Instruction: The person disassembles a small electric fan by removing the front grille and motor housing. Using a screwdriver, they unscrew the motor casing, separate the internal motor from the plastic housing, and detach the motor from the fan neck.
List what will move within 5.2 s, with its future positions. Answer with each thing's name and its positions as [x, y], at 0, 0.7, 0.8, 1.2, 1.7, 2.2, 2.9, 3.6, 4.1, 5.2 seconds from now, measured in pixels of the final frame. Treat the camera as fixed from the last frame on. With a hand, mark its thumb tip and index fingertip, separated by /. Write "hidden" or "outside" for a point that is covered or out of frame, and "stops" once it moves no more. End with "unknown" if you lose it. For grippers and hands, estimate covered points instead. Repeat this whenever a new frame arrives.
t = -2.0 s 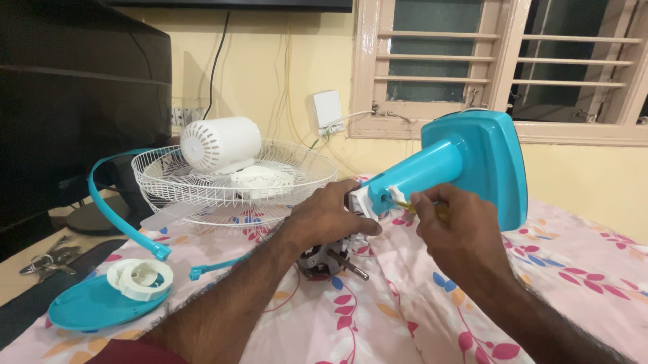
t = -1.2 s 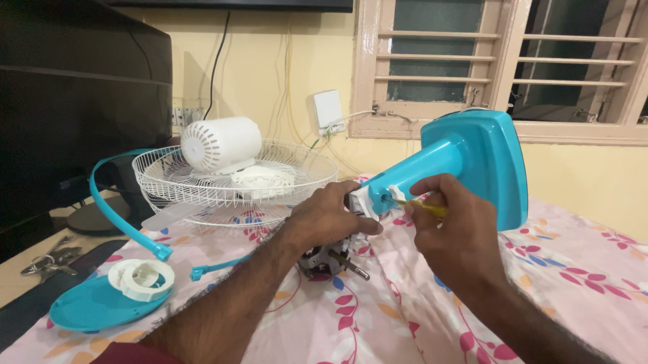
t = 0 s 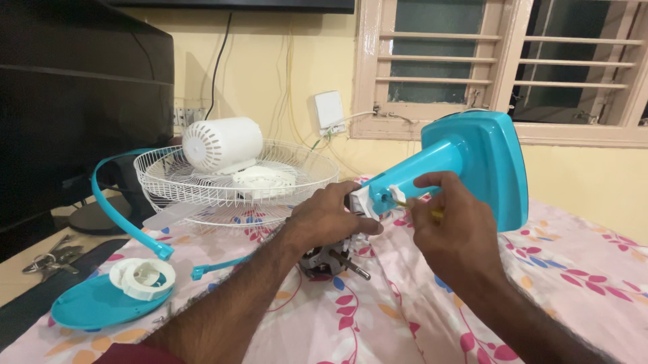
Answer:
yellow-handled screwdriver: [412, 205] [411, 204] [419, 207] [411, 208] [417, 212] [420, 220] [404, 189] [413, 205] [433, 204] [420, 225]
right hand: [412, 207]/[421, 188] [414, 199]/[419, 189] [414, 212]/[419, 190] [411, 199]/[420, 203] [408, 216]/[418, 197] [413, 230]/[421, 215] [400, 186]/[417, 207] [394, 204]/[412, 204] [402, 210]/[422, 216] [421, 225]/[421, 214]

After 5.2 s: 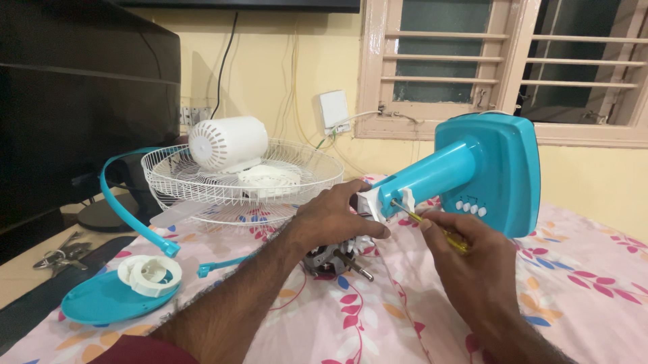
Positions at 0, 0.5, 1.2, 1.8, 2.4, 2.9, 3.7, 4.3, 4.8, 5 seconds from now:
yellow-handled screwdriver: [426, 224] [429, 225] [425, 221] [418, 222] [418, 230] [431, 225] [436, 213] [431, 222] [412, 222] [409, 206]
right hand: [427, 224]/[427, 213] [428, 225]/[431, 213] [427, 222]/[437, 206] [416, 226]/[422, 220] [404, 223]/[407, 234] [414, 211]/[423, 205] [420, 211]/[427, 193] [422, 232]/[424, 209] [403, 225]/[411, 237] [392, 211]/[407, 222]

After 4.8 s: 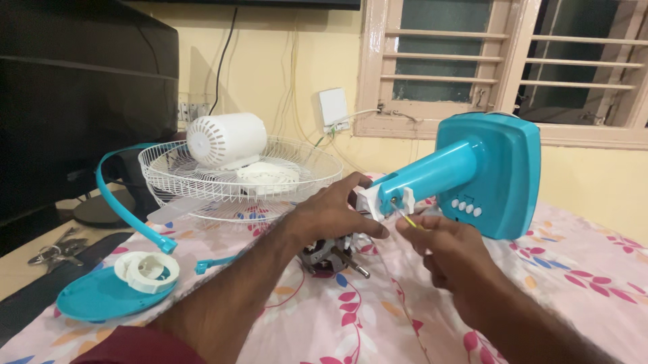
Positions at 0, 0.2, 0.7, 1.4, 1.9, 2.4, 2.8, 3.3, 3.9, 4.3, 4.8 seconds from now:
yellow-handled screwdriver: [410, 220] [407, 205] [406, 206] [424, 206] [437, 206] [427, 223] [419, 237] [427, 229] [419, 228] [418, 220] [431, 225]
right hand: [401, 224]/[409, 235] [390, 210]/[405, 221] [392, 216]/[392, 233] [402, 204]/[398, 206] [397, 205]/[409, 212] [395, 199]/[401, 206] [398, 215]/[408, 225] [436, 241]/[432, 236] [429, 234]/[423, 252] [430, 229]/[421, 227] [425, 226]/[426, 223]

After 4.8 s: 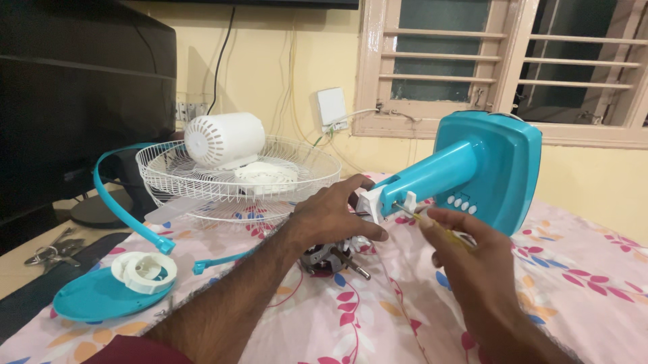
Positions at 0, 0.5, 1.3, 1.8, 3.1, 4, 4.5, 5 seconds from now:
yellow-handled screwdriver: [431, 224] [432, 229] [414, 222] [426, 227] [456, 219] [460, 219] [452, 213] [436, 203]
right hand: [425, 226]/[426, 223] [419, 228]/[422, 225] [418, 222]/[420, 237] [416, 230]/[422, 220] [402, 204]/[411, 203] [401, 206]/[415, 205] [399, 207]/[413, 205] [400, 201]/[403, 204]

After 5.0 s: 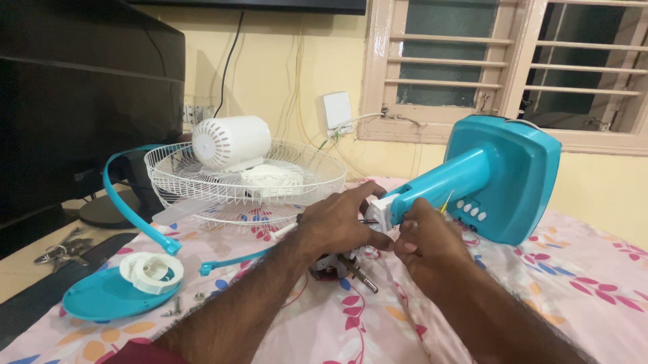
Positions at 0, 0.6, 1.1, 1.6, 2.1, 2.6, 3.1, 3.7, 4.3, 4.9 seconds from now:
yellow-handled screwdriver: [444, 206] [451, 229] [414, 244] [431, 239] [451, 232] [475, 224] [418, 202] [317, 176] [438, 208] [450, 230]
teal fan stand with base: [486, 171] [484, 169] [476, 174] [470, 172] [524, 185] [507, 179] [502, 182] stops
metal fan motor with white bracket: [334, 262] [336, 258] [331, 261] [325, 246] [327, 262] [336, 257] stops
long metal bolt: hidden [419, 244] hidden hidden hidden hidden hidden hidden hidden [233, 310]
left hand: [391, 251]/[380, 195] [392, 247]/[377, 192] [385, 234]/[381, 203] [375, 204]/[366, 213] [384, 232]/[379, 205] [394, 233]/[388, 222] [366, 186]/[365, 186] [291, 201]/[313, 189] [249, 262]/[241, 274] [222, 282]/[230, 277]
right hand: [408, 204]/[411, 207] [426, 250]/[412, 245] [409, 225]/[405, 224] [395, 204]/[384, 194] [455, 233]/[450, 230] [444, 234]/[441, 234] [395, 203]/[381, 208] [303, 200]/[293, 213] [413, 212]/[403, 216] [426, 235]/[417, 238]

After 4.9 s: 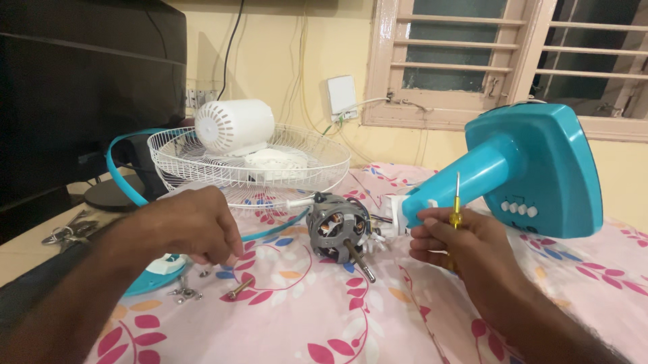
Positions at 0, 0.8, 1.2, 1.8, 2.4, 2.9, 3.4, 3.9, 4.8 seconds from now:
yellow-handled screwdriver: [456, 213] [513, 205] [498, 196] [524, 203] [531, 199] [520, 214] [526, 209] [516, 210] [414, 235]
teal fan stand with base: [511, 166] [516, 170] [517, 165] [566, 199] [568, 203] [560, 205] stops
metal fan motor with white bracket: [338, 230] [358, 229] [366, 231] [353, 221] [347, 221] [345, 226] [344, 226] [352, 220] [353, 223]
left hand: [228, 262]/[236, 258] [404, 228]/[377, 176] [379, 250]/[380, 223] [362, 248]/[359, 201] [354, 249]/[338, 183] [353, 254]/[335, 194] [303, 258]/[349, 189] [368, 268]/[349, 191] [360, 257]/[342, 189]
right hand: [431, 218]/[422, 222] [465, 202]/[472, 214] [460, 179]/[466, 195] [464, 179]/[490, 215] [473, 181]/[501, 204] [462, 201]/[474, 220] [472, 207]/[485, 220] [469, 209]/[473, 218] [372, 243]/[377, 229]

